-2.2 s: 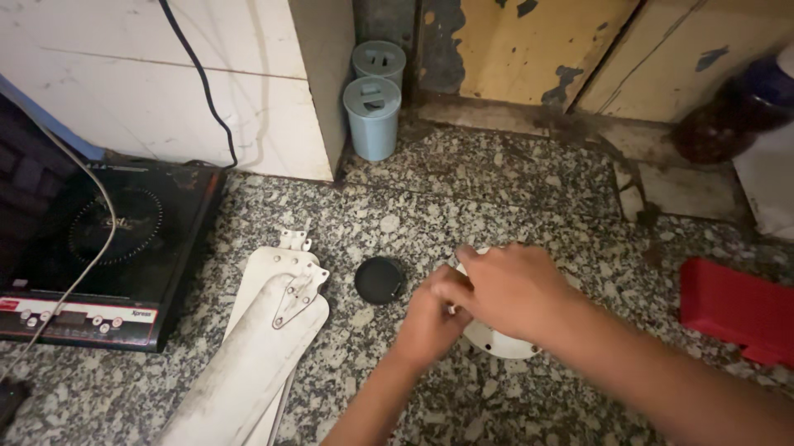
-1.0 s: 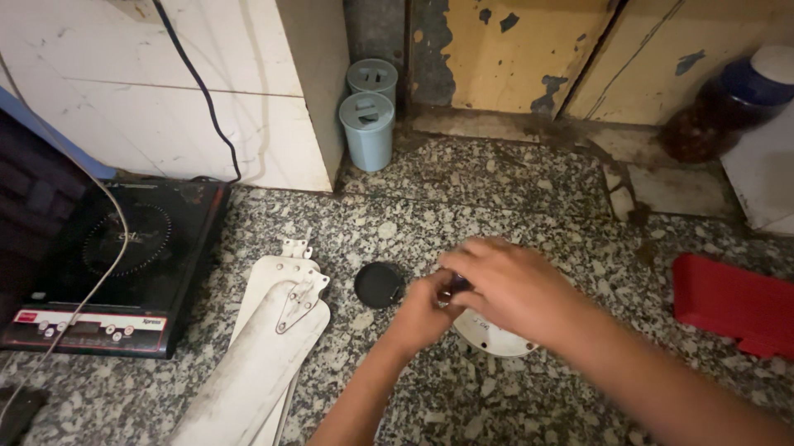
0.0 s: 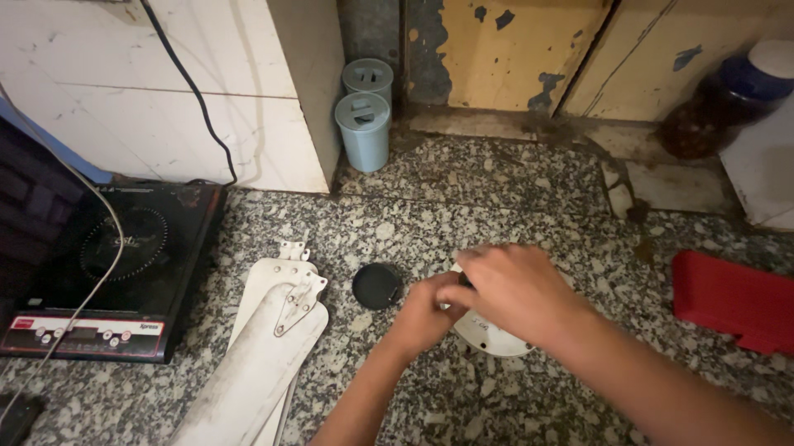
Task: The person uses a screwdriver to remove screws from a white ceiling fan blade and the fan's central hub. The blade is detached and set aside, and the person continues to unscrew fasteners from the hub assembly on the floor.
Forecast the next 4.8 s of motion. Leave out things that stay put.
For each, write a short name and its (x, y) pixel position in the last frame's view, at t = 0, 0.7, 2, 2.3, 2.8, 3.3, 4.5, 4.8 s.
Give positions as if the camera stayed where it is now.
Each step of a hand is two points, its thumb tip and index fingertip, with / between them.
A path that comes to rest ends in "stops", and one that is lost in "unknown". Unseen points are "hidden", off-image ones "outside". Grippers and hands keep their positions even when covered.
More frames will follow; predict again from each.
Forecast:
left hand: (468, 301)/(470, 289) (474, 309)/(477, 291) (469, 307)/(469, 294) (468, 306)/(468, 294) (471, 307)/(472, 289) (469, 305)/(469, 291) (458, 310)/(452, 300) (465, 319)/(461, 317)
right hand: (455, 294)/(469, 275) (461, 305)/(469, 276) (461, 301)/(482, 282) (458, 301)/(484, 281) (459, 305)/(455, 279) (462, 299)/(466, 279) (491, 288)/(482, 277) (498, 298)/(492, 291)

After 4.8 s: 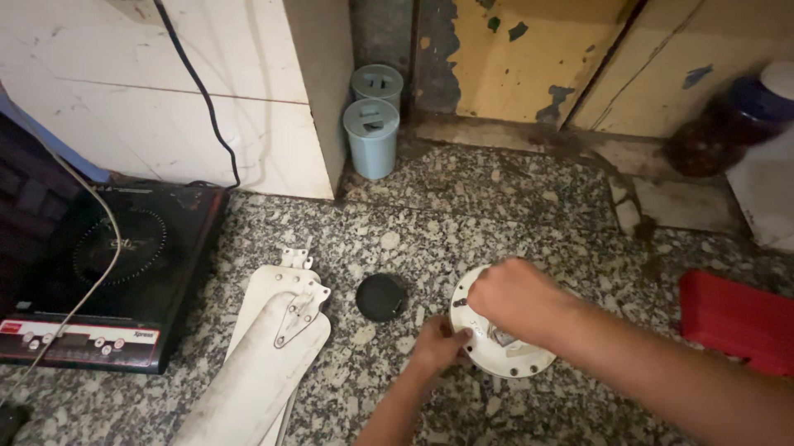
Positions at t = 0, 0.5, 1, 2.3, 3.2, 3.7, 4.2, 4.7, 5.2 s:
black-handled screwdriver: (464, 302) (469, 311) (507, 293) (489, 305) (488, 308) (488, 309) (487, 310) (519, 310) (486, 310)
left hand: (468, 331)/(464, 328) (474, 336)/(469, 335) (395, 314)/(391, 295) (382, 314)/(392, 303) (450, 317)/(456, 315) (454, 317)/(458, 312) (453, 315)/(458, 310) (456, 324)/(457, 310) (456, 321)/(456, 310)
right hand: (506, 312)/(499, 305) (486, 321)/(495, 313) (506, 309)/(513, 287) (494, 319)/(498, 302) (495, 320)/(498, 307) (496, 322)/(497, 307) (492, 322)/(493, 306) (548, 330)/(528, 302) (542, 328)/(499, 311)

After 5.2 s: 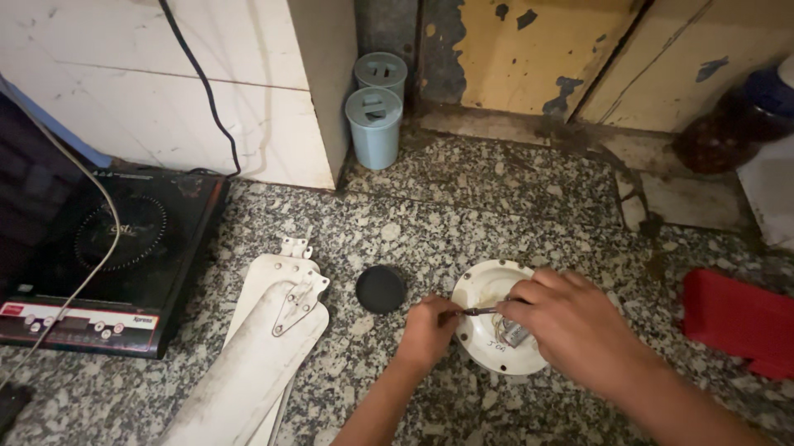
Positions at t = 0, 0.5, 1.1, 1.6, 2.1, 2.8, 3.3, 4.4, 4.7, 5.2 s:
black-handled screwdriver: (489, 311) (480, 308) (452, 314) (457, 310) (461, 309) (461, 311) hidden (468, 289) (466, 296) (471, 293)
left hand: (458, 320)/(458, 309) (459, 321)/(458, 310) (458, 321)/(456, 311) (459, 320)/(458, 311) (459, 322)/(459, 310) (459, 321)/(458, 308) (465, 330)/(461, 306) (479, 311)/(472, 294) stops
right hand: (546, 331)/(502, 312) (530, 327)/(495, 309) (495, 311)/(483, 306) (479, 296)/(472, 293) (487, 314)/(459, 288) (468, 295)/(482, 287) (449, 283)/(487, 297) (475, 312)/(482, 294) (471, 318)/(477, 299) (466, 319)/(479, 295)

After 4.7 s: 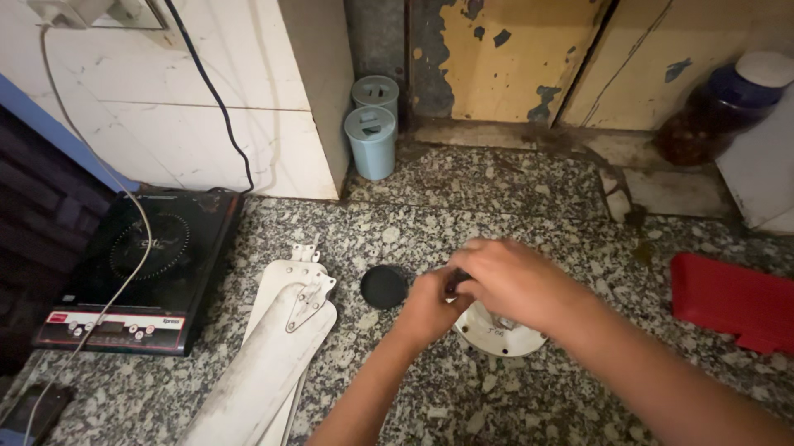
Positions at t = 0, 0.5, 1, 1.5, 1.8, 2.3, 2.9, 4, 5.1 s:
left hand: (472, 295)/(468, 281) (469, 298)/(463, 284) (471, 297)/(465, 287) (471, 296)/(465, 287) (472, 304)/(471, 292) (469, 299)/(466, 290) (471, 301)/(467, 293) (467, 303)/(464, 296) (475, 308)/(471, 300)

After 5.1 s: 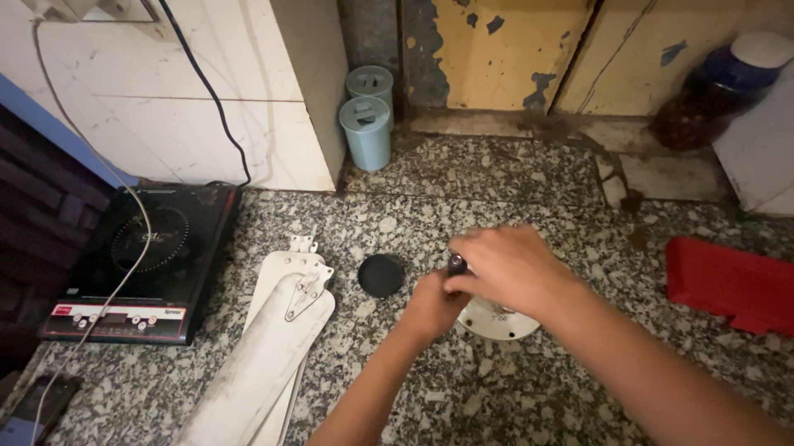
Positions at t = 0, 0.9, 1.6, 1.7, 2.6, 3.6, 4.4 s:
black-handled screwdriver: (455, 265) (460, 269) (464, 274) (463, 278) (460, 280) (461, 279) (469, 273)
right hand: (459, 289)/(467, 266) (457, 290)/(474, 271) (465, 300)/(478, 273) (458, 302)/(459, 272) (467, 286)/(459, 270) (465, 284)/(456, 264) (468, 290)/(489, 268)

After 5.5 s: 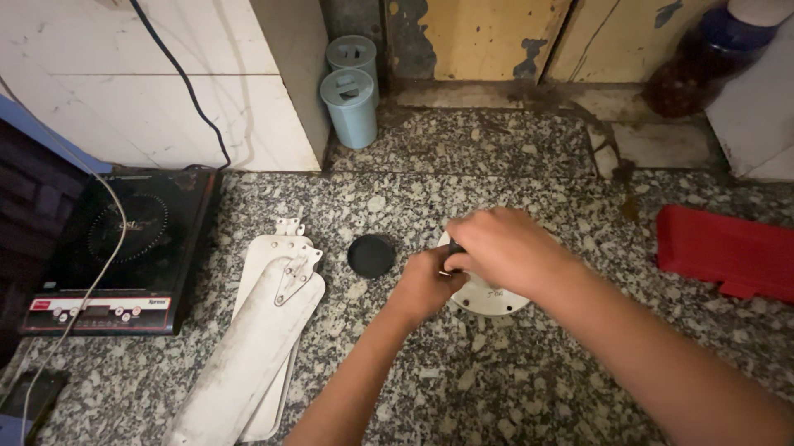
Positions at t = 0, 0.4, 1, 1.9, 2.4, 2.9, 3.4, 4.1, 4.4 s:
black-handled screwdriver: (454, 253) (455, 251) (455, 265) (452, 248) (458, 253) (455, 262) (466, 259) (465, 261) (474, 258)
left hand: (463, 277)/(459, 266) (463, 278)/(459, 269) (465, 282)/(469, 269) (465, 277)/(457, 261) (468, 286)/(457, 241) (469, 285)/(467, 265) (476, 289)/(467, 271) (480, 290)/(472, 271) (483, 290)/(477, 270)
right hand: (452, 270)/(465, 245) (462, 268)/(468, 245) (459, 276)/(451, 249) (434, 262)/(464, 249) (460, 263)/(463, 244) (466, 273)/(455, 255) (462, 274)/(456, 245) (472, 279)/(471, 257) (463, 279)/(491, 253)

